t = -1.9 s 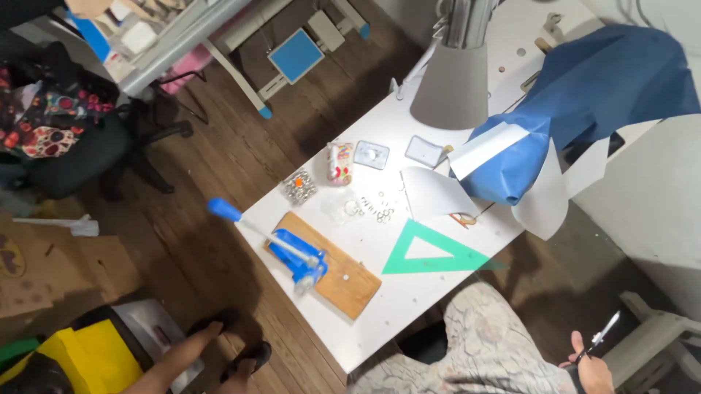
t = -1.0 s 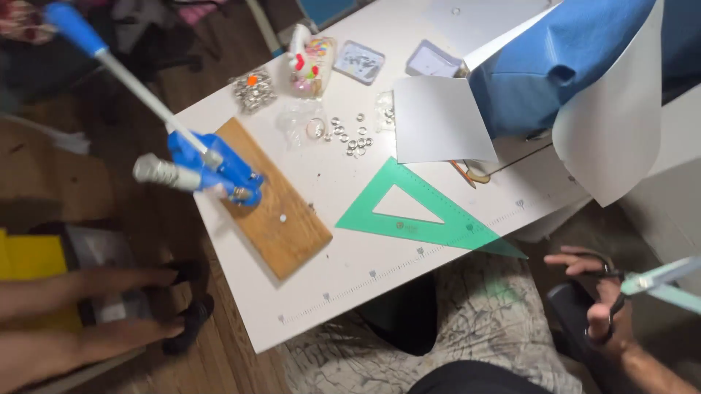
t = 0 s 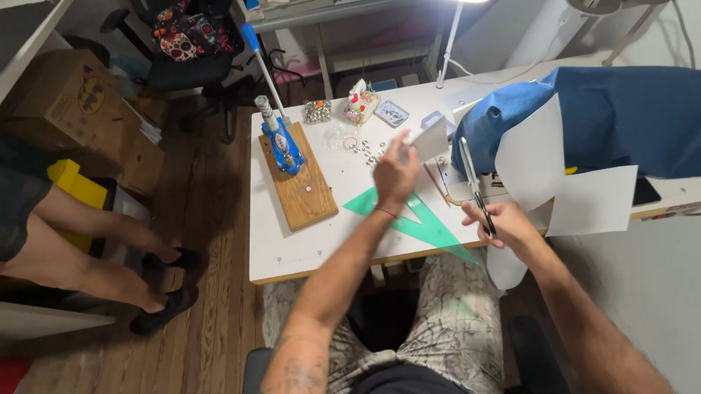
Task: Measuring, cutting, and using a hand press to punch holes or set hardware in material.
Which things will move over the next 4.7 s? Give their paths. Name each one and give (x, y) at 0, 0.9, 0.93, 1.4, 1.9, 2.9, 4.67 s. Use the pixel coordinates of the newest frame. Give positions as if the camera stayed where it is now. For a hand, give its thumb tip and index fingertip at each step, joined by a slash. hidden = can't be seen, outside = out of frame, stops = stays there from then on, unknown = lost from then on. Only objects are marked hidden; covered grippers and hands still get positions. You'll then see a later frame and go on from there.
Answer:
black-handled scissors: (478, 195) (440, 152) (439, 152) (449, 177) (464, 198) (423, 327) (461, 250)
small white paper sheet: (429, 142) (397, 157) (397, 156) (386, 164) (394, 221) (331, 350) (325, 336)
left hand: (413, 150)/(411, 134) (385, 135)/(375, 120) (385, 137)/(374, 122) (376, 152)/(363, 138) (343, 220)/(333, 213) (360, 291)/(371, 301) (333, 295)/(336, 294)
right hand: (462, 204)/(465, 226) (427, 155)/(433, 186) (427, 155)/(433, 185) (430, 176)/(431, 190) (419, 218)/(428, 216) (408, 337)/(424, 336) (467, 281)/(464, 271)

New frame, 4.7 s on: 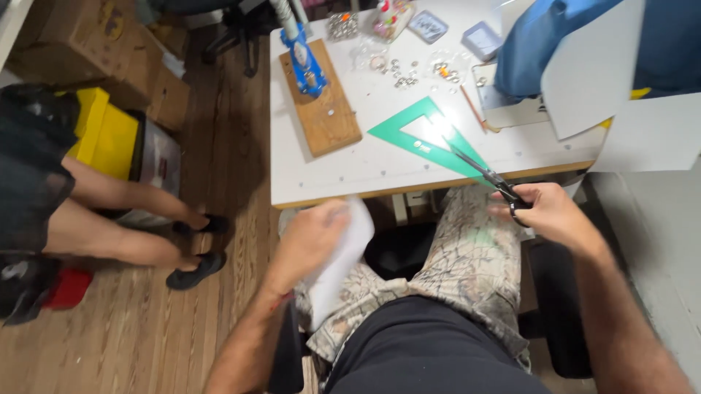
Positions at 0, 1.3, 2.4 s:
black-handled scissors: (491, 177) (513, 127) (513, 127)
small white paper sheet: (343, 257) (371, 249) (384, 196)
green set square: (429, 138) (429, 138) (471, 124)
left hand: (351, 215)/(354, 216) (347, 235)/(338, 206) (356, 205)/(351, 201)
right hand: (494, 211)/(491, 202) (469, 219)/(488, 195) (501, 177)/(500, 153)

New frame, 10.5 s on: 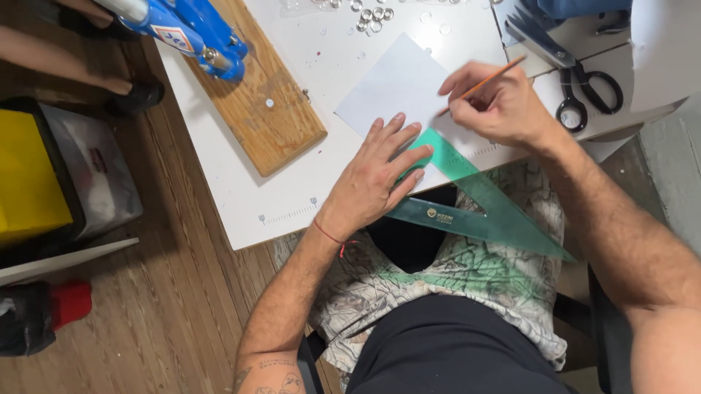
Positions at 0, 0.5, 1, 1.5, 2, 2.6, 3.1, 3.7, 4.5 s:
small white paper sheet: (410, 104) (410, 104) (410, 104) (410, 104) (410, 104) (409, 117) (403, 123) (399, 129) (392, 130)
green set square: (449, 195) (449, 196) (448, 198) (453, 199) (431, 197) (405, 203) (411, 209) (413, 203) (407, 200)
orange pencil: (482, 84) (477, 96) (480, 96) (494, 77) (496, 91) (446, 135) (429, 135) (437, 134) (444, 126)
left hand: (422, 173)/(430, 152) (424, 174)/(433, 150) (424, 174)/(433, 151) (423, 175)/(431, 153) (405, 177)/(408, 154) (394, 246)/(356, 178) (411, 248)/(379, 205) (396, 249)/(383, 194) (405, 246)/(376, 187)
right hand: (457, 105)/(451, 103) (452, 118)/(448, 120) (453, 118)/(448, 120) (466, 78)/(447, 90) (467, 86)/(449, 92) (432, 145)/(420, 133) (419, 159)/(406, 136) (428, 156)/(411, 138) (434, 132)/(414, 127)

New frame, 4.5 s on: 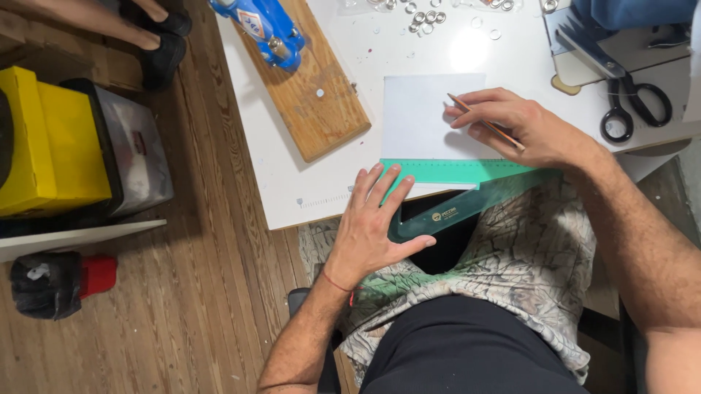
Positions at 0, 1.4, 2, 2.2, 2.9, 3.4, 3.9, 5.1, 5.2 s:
orange pencil: (486, 121) (487, 120) (489, 117) (493, 115) (498, 117) (490, 126) (489, 127) (438, 121) (441, 121)
right hand: (473, 130)/(453, 123) (472, 143)/(455, 123) (472, 141)/(456, 121) (474, 144)/(460, 117) (471, 136)/(464, 134) (465, 149)/(463, 150) (465, 149)/(463, 152) (425, 141)/(416, 150) (425, 141)/(417, 149)

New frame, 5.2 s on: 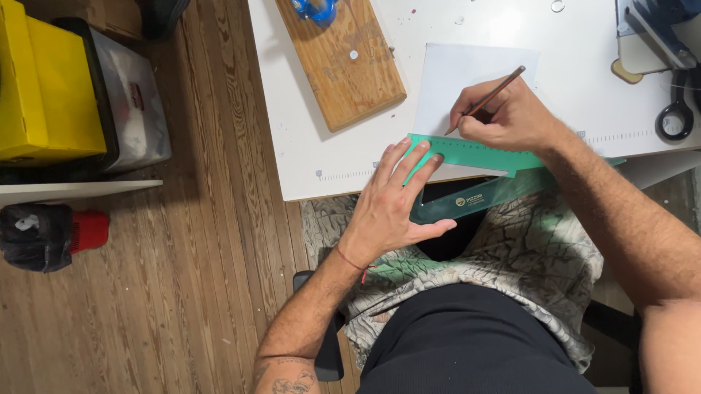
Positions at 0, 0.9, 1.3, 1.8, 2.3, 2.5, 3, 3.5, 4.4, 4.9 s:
small white paper sheet: (475, 104) (475, 104) (475, 104) (475, 104) (448, 143) (422, 179) (315, 188) (386, 221) (522, 144) (516, 127)
green set square: (469, 177) (475, 181) (479, 194) (524, 240) (602, 167) (589, 141) (519, 114) (479, 42) stops
orange pencil: (486, 100) (482, 103) (587, 56) (639, 81) stops
blue hand press on wooden base: (335, 38) (335, 38) (335, 38) (335, 38) (335, 38) (335, 38) (335, 38) (335, 38) (323, 26) (363, 97)
left hand: (455, 221)/(438, 157) (458, 227)/(444, 156) (454, 227)/(442, 196) (456, 244)/(472, 232) (439, 201)/(448, 185) (391, 228)/(403, 216) (278, 252)/(272, 240) (352, 267)/(344, 255) (410, 107)/(314, 87) (454, 184)/(351, 150)
right hand: (464, 121)/(454, 129) (455, 126)/(452, 129) (571, 86)/(600, 105) (649, 163)/(588, 167) (638, 207)/(607, 205) (613, 186)/(601, 193) (558, 150)/(572, 133) (507, 89)/(550, 83) (565, 130)/(558, 101) (556, 110)/(549, 82)

